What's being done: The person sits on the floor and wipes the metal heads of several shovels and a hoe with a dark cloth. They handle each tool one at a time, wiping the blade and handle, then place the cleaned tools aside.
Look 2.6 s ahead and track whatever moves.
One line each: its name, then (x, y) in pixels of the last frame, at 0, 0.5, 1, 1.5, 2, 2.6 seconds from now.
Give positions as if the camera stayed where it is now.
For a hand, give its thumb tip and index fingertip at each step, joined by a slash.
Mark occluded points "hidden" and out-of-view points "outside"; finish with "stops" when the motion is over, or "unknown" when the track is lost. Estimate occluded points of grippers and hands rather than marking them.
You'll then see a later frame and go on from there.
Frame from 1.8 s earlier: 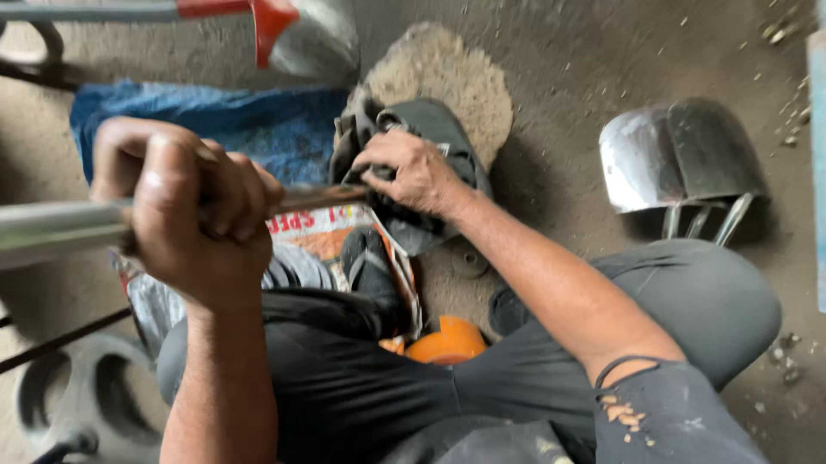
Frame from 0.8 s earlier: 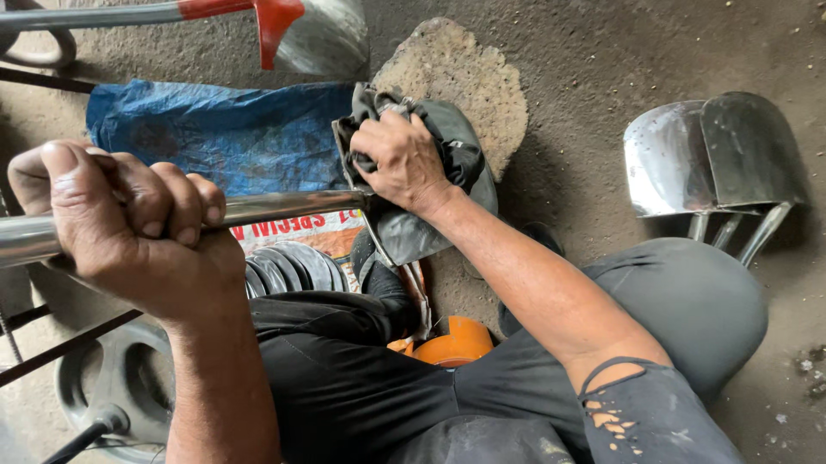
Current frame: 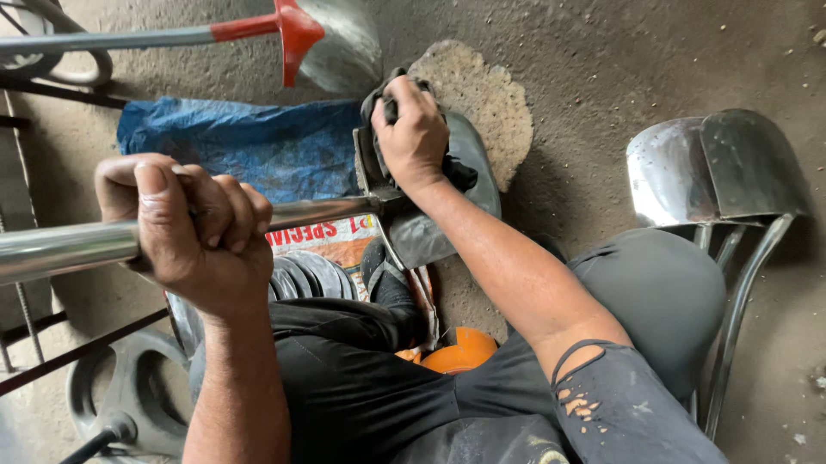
all-steel shovel with dull grey blade: (346, 208) (336, 211) (334, 211) (330, 216) (337, 218) (306, 257)
dark cloth: (410, 131) (418, 153) (416, 158) (409, 148) (402, 143) (487, 187)
left hand: (142, 169)/(173, 186) (128, 159)/(164, 182) (99, 161)/(141, 184) (104, 183)/(145, 196) (150, 184)/(173, 195) (166, 173)/(184, 190)
right hand: (377, 99)/(390, 95) (377, 185)/(365, 146) (364, 183)/(361, 157) (351, 156)/(346, 136) (362, 117)/(380, 101) (470, 157)/(471, 142)

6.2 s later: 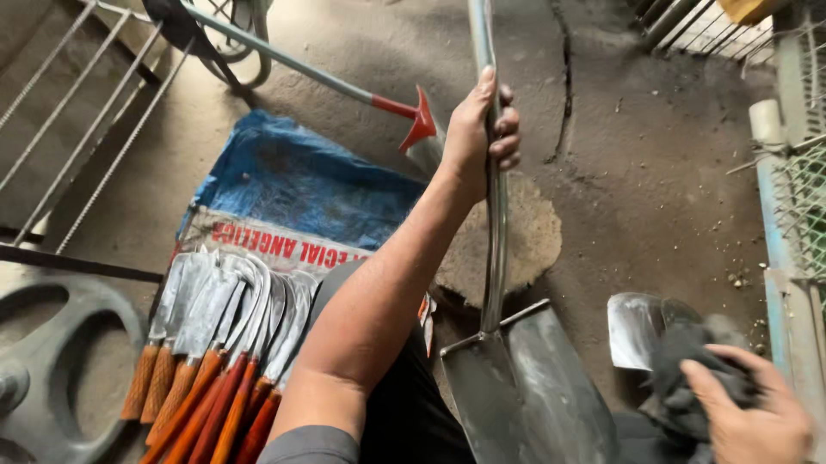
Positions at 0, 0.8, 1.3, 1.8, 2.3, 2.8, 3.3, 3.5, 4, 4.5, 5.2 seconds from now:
all-steel shovel with dull grey blade: (494, 290) (494, 280) (487, 280) (482, 280) (518, 230) (539, 220) (517, 193) (509, 183) (529, 183) (483, 191) (450, 213)
dark cloth: (697, 380) (619, 374) (627, 375) (591, 366) (560, 398) (767, 364) (632, 220) (596, 214) (580, 208) (547, 206) (553, 202)
left hand: (486, 65)/(508, 93) (450, 70)/(459, 113) unknown
right hand: (681, 365)/(700, 351) (631, 351)/(632, 340) (642, 349)/(630, 337) (639, 336)/(611, 327) (668, 358)/(652, 353) (765, 378)/(787, 383) (608, 223)/(632, 219) (597, 213)/(614, 208) (570, 206)/(567, 206) (540, 202)/(544, 212) (549, 184)/(557, 194)

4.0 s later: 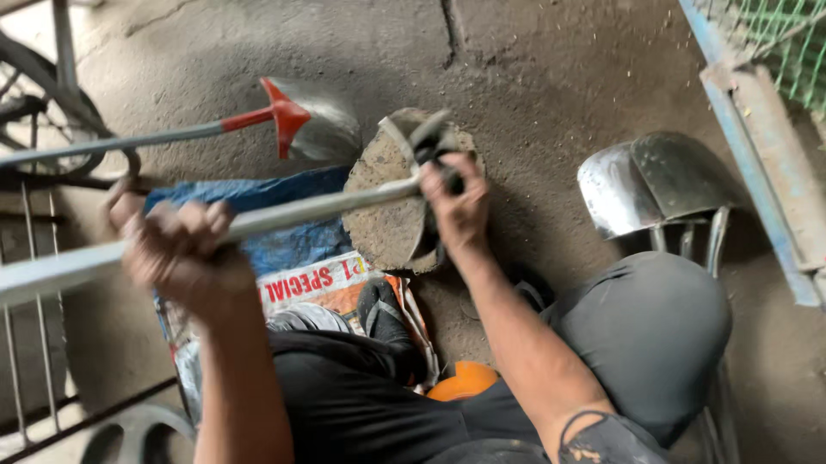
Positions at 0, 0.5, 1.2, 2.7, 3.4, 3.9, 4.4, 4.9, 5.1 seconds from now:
all-steel shovel with dull grey blade: (338, 204) (339, 208) (338, 237) (323, 241) (346, 237) (349, 263) (347, 237) (326, 153) (318, 138)
dark cloth: (441, 161) (435, 156) (419, 165) (441, 197) (442, 154) (416, 144) (427, 161) (436, 176) (442, 180)
left hand: (125, 214)/(135, 195) (113, 263)/(131, 264) (117, 323)/(131, 326) (110, 297)/(130, 318) (126, 297)/(149, 300) (116, 323)/(146, 325) (134, 307)/(154, 309) (231, 126)/(243, 126) (220, 72)/(227, 81)
right hand: (426, 169)/(431, 164) (424, 157)/(436, 163) (403, 151)/(419, 153) (442, 168)/(452, 179) (434, 123)/(445, 122) (388, 125)/(407, 136) (422, 128)/(436, 119) (436, 140)/(452, 136) (442, 146)/(453, 150)

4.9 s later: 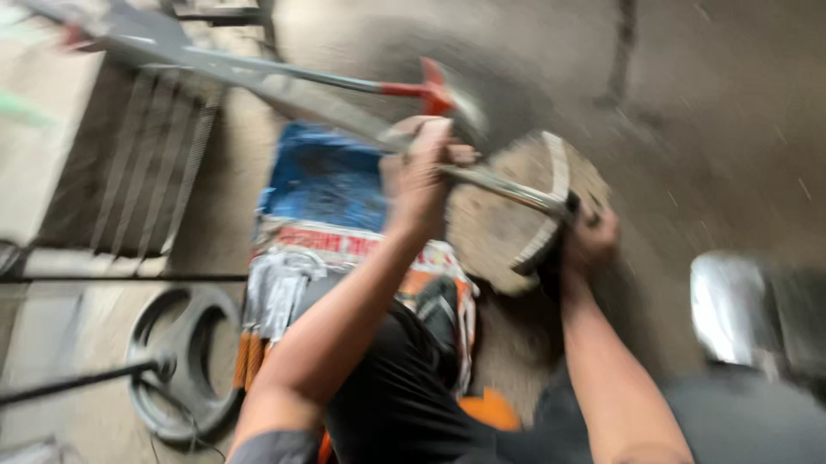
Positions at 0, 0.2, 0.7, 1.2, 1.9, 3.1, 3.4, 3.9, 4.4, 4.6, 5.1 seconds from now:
all-steel shovel with dull grey blade: (497, 186) (485, 169) (481, 153) (476, 157) (567, 147) (578, 204) (583, 172) (512, 100) (471, 56) (458, 45) (429, 85)
dark cloth: (565, 238) (569, 244) (576, 253) (589, 247) (582, 249) (580, 259) (582, 255) (579, 260) (576, 250) stops
left hand: (434, 133)/(440, 135) (444, 85)/(443, 93) (430, 67)/(428, 79) (413, 77)/(411, 88) (461, 82)/(463, 90) (501, 153)/(507, 162) (513, 119)/(514, 130) (430, 45)/(431, 57) (403, 26)/(398, 38) (393, 26)/(386, 35) (390, 67)/(381, 71)
right hand: (584, 206)/(601, 209) (586, 214)/(595, 222) (589, 217)/(605, 228) (616, 217)/(625, 224) (617, 213)/(631, 232) (611, 217)/(618, 219) (613, 219)/(619, 222) (600, 222)/(610, 230) stops

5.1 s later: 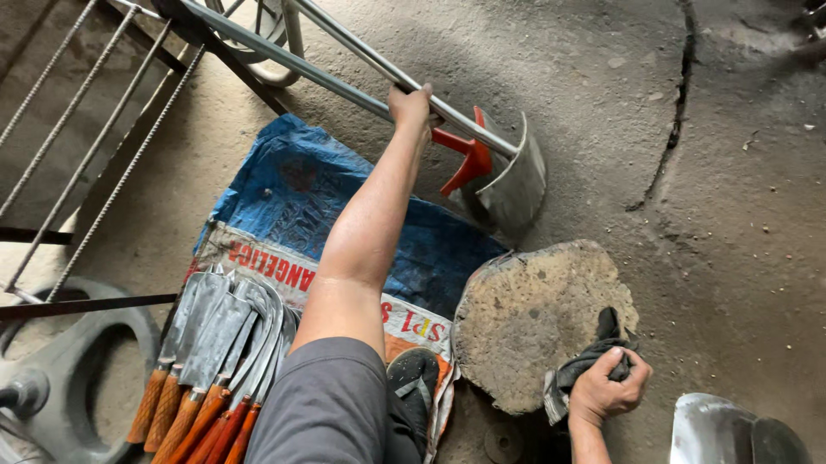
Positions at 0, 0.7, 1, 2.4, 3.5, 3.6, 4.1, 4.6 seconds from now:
all-steel shovel with dull grey blade: (475, 130) (481, 132) (515, 134) stops
all-steel shovel with dark polished blade: (781, 443) (781, 443) (781, 443) (781, 443) outside outside outside outside
dark cloth: (583, 369) (586, 370) (583, 370) outside outside outside outside outside
left hand: (429, 85)/(415, 83) (423, 95)/(420, 106) (403, 92)/(390, 98) outside/(599, 449) (579, 463)/(571, 435) outside/(585, 437) (616, 459)/(615, 426) outside/(640, 447)
right hand: (616, 348)/(621, 356) (616, 351)/(621, 354) (615, 352)/(622, 356) outside outside outside outside outside

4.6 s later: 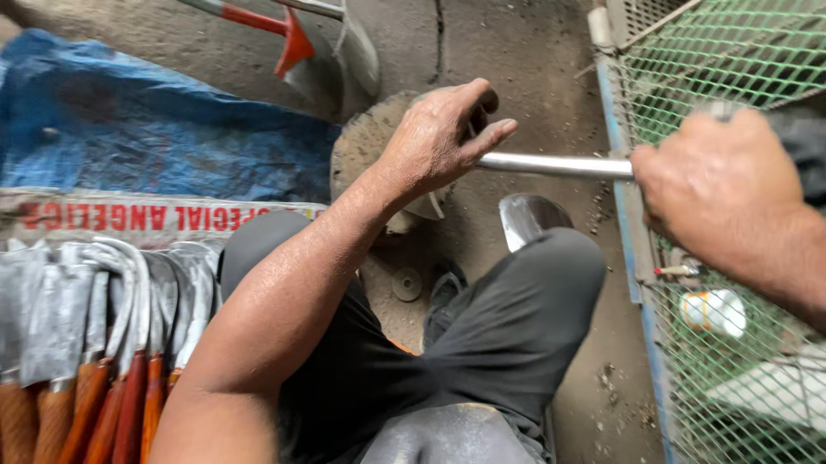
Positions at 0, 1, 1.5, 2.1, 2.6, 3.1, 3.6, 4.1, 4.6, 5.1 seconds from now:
all-steel shovel with dark polished blade: (549, 165) (398, 146) (389, 140) (393, 142) (378, 130) (390, 131) (409, 136) (409, 141) (411, 139) (401, 146)
dark cloth: (790, 148) (647, 127) (481, 184) (420, 185) (462, 185) (468, 165) (421, 263) (450, 206) (460, 158) (434, 90)
left hand: (510, 129)/(483, 114) (489, 83)/(491, 57) (446, 20)/(429, 35) (406, 11)/(395, 42) outside/(406, 24) (431, 11)/(428, 33) (429, 33)/(419, 40) (415, 31)/(404, 53) (429, 18)/(422, 61) (420, 16)/(405, 49)
right hand: (658, 201)/(669, 183) (670, 109)/(698, 100) (508, 173)/(501, 164) (424, 181)/(432, 176) (433, 209)/(455, 186) (441, 182)/(478, 152) (424, 273)/(432, 254) (445, 200)/(455, 190) (452, 146)/(455, 128) (437, 77)/(447, 70)

